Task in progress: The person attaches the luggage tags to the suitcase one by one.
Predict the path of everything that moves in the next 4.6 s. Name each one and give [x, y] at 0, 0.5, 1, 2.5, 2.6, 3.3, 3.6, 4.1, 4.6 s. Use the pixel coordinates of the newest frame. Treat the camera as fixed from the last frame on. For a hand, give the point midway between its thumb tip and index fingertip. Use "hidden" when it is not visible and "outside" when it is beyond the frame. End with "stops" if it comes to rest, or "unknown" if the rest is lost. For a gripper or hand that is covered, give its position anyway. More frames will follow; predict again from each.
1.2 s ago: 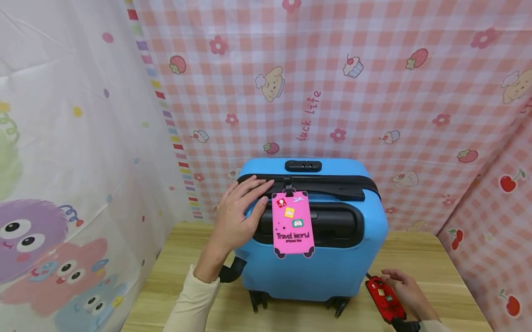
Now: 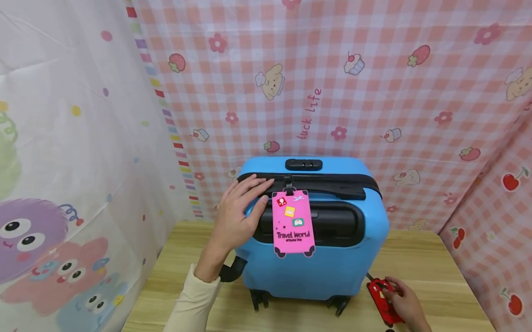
red luggage tag: [386, 301] [387, 304] [392, 308] [395, 307] [396, 308] [401, 300] [402, 292] [402, 277] [406, 265]
right hand: [378, 277] [380, 278] [379, 281] [385, 283] [386, 282] [391, 272] [396, 264] [402, 249] [408, 237]

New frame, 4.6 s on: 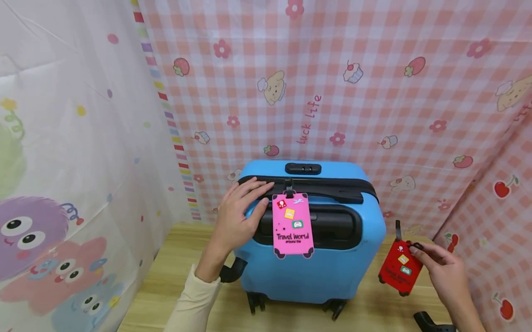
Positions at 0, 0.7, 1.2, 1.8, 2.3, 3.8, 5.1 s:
red luggage tag: [402, 267] [411, 256] [415, 248] [409, 237] [393, 240] [357, 254] [332, 232]
right hand: [403, 241] [413, 228] [418, 219] [414, 208] [399, 208] [358, 219] [330, 200]

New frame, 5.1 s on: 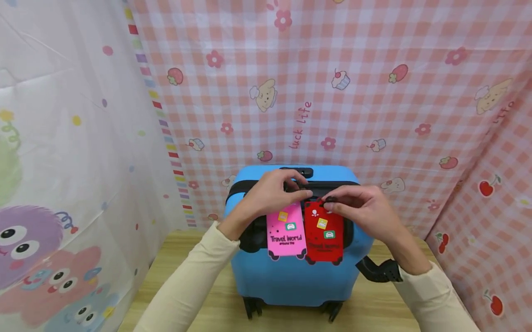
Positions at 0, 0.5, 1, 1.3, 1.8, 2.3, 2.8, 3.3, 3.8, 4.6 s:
right hand: [322, 201] [314, 197] [314, 199] [317, 198] [317, 198] [315, 195] [314, 186] [309, 181] [307, 183] [305, 184]

